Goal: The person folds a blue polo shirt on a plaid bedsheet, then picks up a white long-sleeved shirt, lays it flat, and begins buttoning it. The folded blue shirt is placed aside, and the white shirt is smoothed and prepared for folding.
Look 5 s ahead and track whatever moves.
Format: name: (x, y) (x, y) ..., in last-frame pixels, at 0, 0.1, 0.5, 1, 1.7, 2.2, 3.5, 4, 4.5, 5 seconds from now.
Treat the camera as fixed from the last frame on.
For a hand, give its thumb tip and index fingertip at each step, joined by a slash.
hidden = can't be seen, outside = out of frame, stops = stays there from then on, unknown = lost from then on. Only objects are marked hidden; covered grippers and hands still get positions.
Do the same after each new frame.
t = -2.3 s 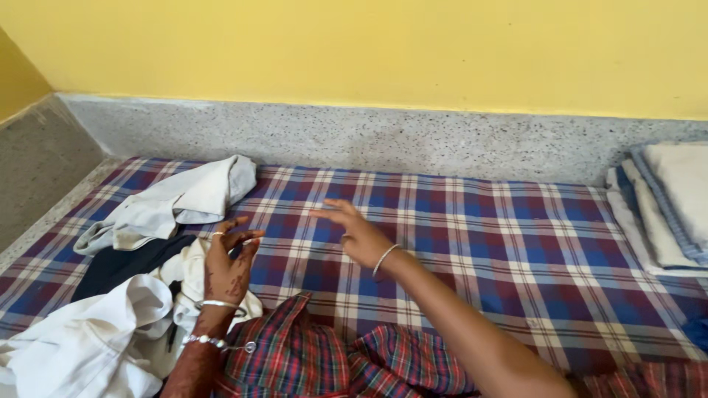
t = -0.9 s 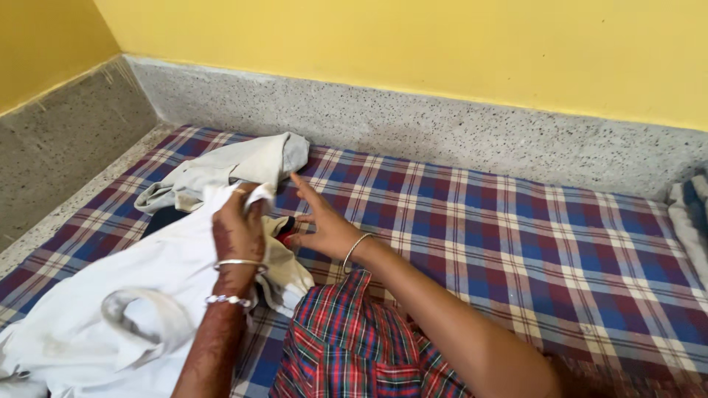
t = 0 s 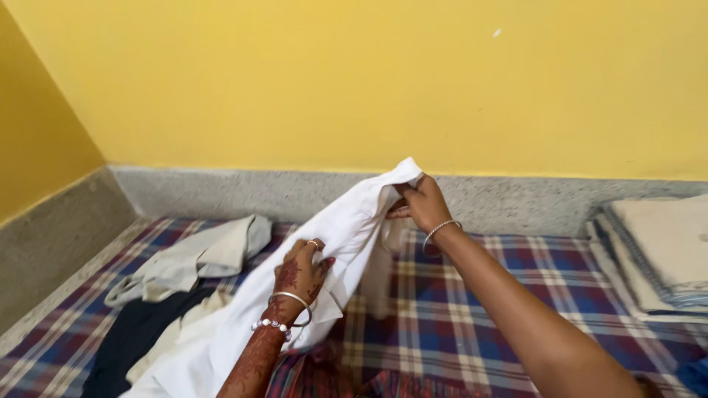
white long-sleeved shirt: (265, 304) (345, 271) (446, 275) (512, 253) (554, 273) (580, 268) (574, 259) (672, 229) (658, 223) (609, 258)
left hand: (332, 258)/(321, 238) (340, 236)/(333, 225) (406, 187)/(404, 180) (496, 116)/(480, 119) (558, 163)/(537, 148) (591, 204)/(543, 150) (470, 145)/(454, 151) (551, 73)/(515, 36) (522, 36)/(500, 41) (485, 101)/(462, 98)
right hand: (401, 186)/(394, 174) (429, 171)/(426, 161) (549, 166)/(536, 162) (568, 133)/(572, 121) (546, 181)/(537, 179) (632, 79)/(606, 81) outside/(690, 176) outside outside outside

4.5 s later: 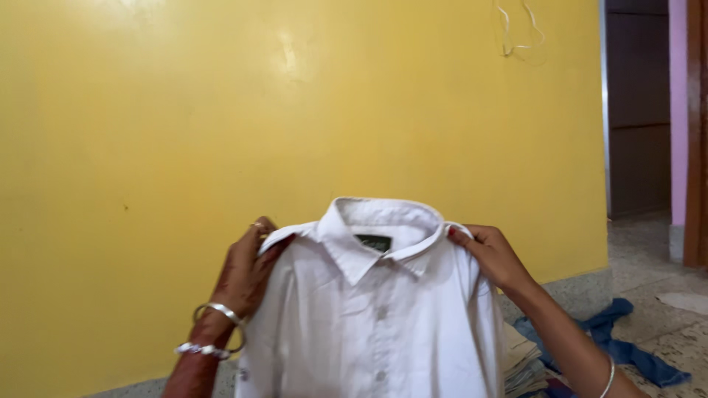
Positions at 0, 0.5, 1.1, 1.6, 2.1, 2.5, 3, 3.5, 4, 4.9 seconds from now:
white long-sleeved shirt: (376, 343) (366, 374) outside outside outside outside outside outside outside outside
left hand: (288, 239)/(278, 240) (281, 274)/(271, 270) (245, 369)/(259, 367) outside (308, 376)/(297, 344) outside outside outside outside outside
right hand: (453, 232)/(445, 244) (430, 248)/(433, 264) (449, 339)/(451, 338) (432, 383)/(417, 383) (377, 366)/(369, 324) outside outside outside outside outside

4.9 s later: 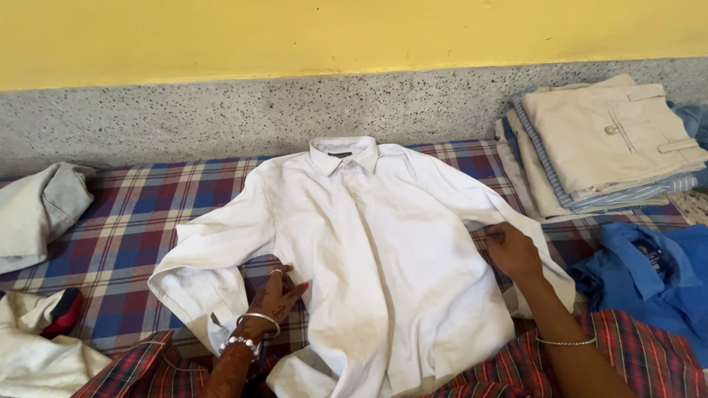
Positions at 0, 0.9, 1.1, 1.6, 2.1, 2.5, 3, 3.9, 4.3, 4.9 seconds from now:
left hand: (305, 289)/(290, 270) (280, 281)/(279, 270) (275, 284)/(258, 278) (290, 296)/(250, 268) (302, 319)/(292, 272) (301, 294)/(288, 259) (332, 332)/(303, 270) (304, 302)/(297, 268) (295, 308)/(306, 275) (294, 304)/(290, 279)
right hand: (488, 240)/(493, 230) (491, 228)/(480, 233) (484, 249)/(482, 264) (486, 256)/(482, 242) (479, 261)/(488, 233) (492, 242)/(480, 234) (467, 302)/(480, 287) (482, 251)/(476, 247) (479, 280)/(467, 240) (515, 276)/(490, 251)

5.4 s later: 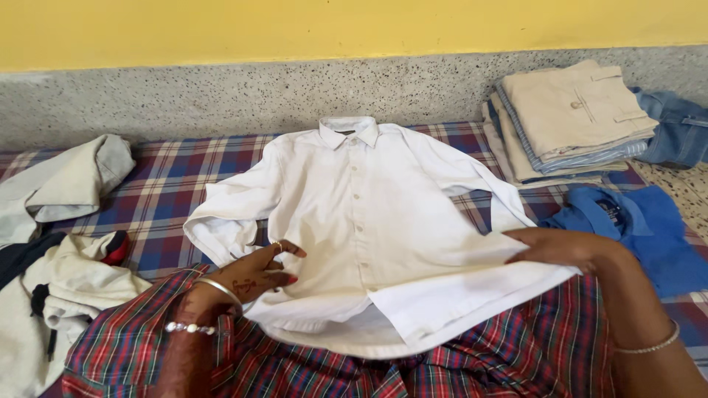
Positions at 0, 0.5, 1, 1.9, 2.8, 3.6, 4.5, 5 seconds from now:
white long-sleeved shirt: (365, 238) (369, 256) (370, 255) (369, 234) (363, 221) (363, 225) stops
left hand: (296, 280)/(303, 258) (273, 328)/(277, 310) (320, 270)/(304, 247) (361, 246)/(339, 199) (371, 255)/(340, 205) (366, 259)/(342, 204) (372, 252)/(344, 205) (372, 252)/(345, 206)
right hand: (509, 262)/(500, 235) (531, 308)/(513, 274) (461, 262)/(459, 230) (456, 203)/(450, 199) (452, 192)/(456, 184) (466, 194)/(463, 193) (458, 185)/(472, 181) (414, 205)/(423, 179)

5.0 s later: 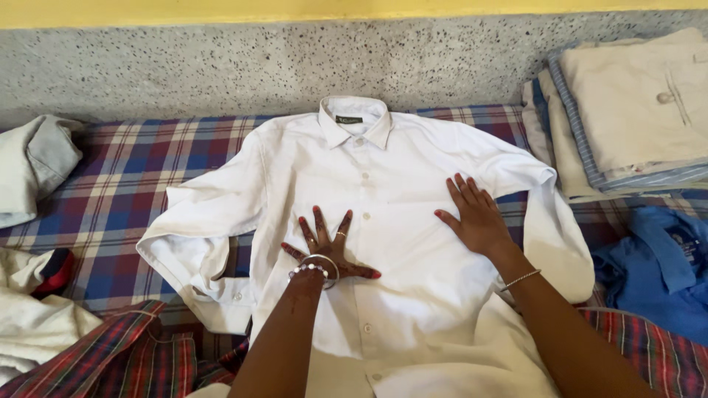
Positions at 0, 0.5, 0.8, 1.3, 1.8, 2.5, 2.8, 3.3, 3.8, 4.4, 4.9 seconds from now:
left hand: (379, 280)/(347, 212) (380, 282)/(344, 211) (380, 282)/(344, 210) (381, 278)/(345, 209) (383, 277)/(345, 207) (381, 279)/(346, 208) (382, 280)/(346, 209) (377, 277)/(340, 209) (255, 208)/(246, 183) (228, 241)/(227, 219) (174, 221)/(182, 198)
right hand: (436, 215)/(449, 180) (387, 234)/(390, 196) (412, 220)/(423, 184) (410, 203)/(432, 169) (396, 212)/(409, 176) (362, 209)/(380, 175) (397, 192)/(426, 165) (344, 213)/(350, 188) stops

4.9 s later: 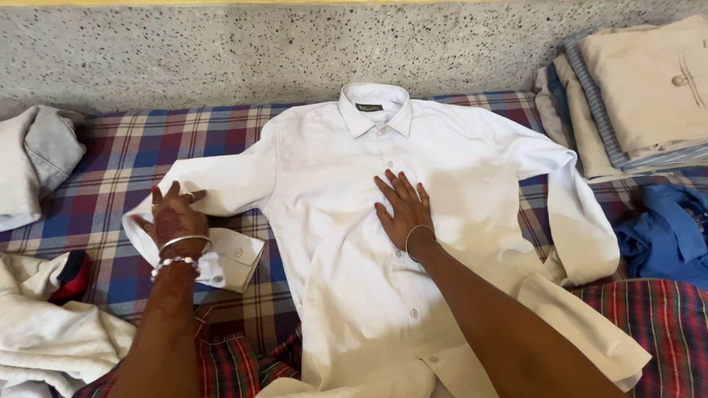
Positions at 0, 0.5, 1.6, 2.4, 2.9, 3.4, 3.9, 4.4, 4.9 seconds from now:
white long-sleeved shirt: (398, 238) (400, 238) (395, 242) (390, 241) (395, 237) (395, 238) (391, 241) (400, 276) (398, 266)
left hand: (196, 217)/(202, 192) (333, 219)/(316, 186) (284, 249)/(260, 242) (321, 240)/(297, 208) (310, 252)/(290, 210) (311, 226)/(291, 200) (275, 244)/(283, 218) (283, 273)/(269, 267) (320, 253)/(287, 237)
right hand: (379, 206)/(377, 178) (377, 207)/(376, 179) (311, 274)/(312, 220) (348, 242)/(365, 194) (455, 223)/(474, 188) (478, 210)/(502, 180) (495, 231)/(478, 201) (526, 263)/(517, 260) (484, 236)/(483, 224)

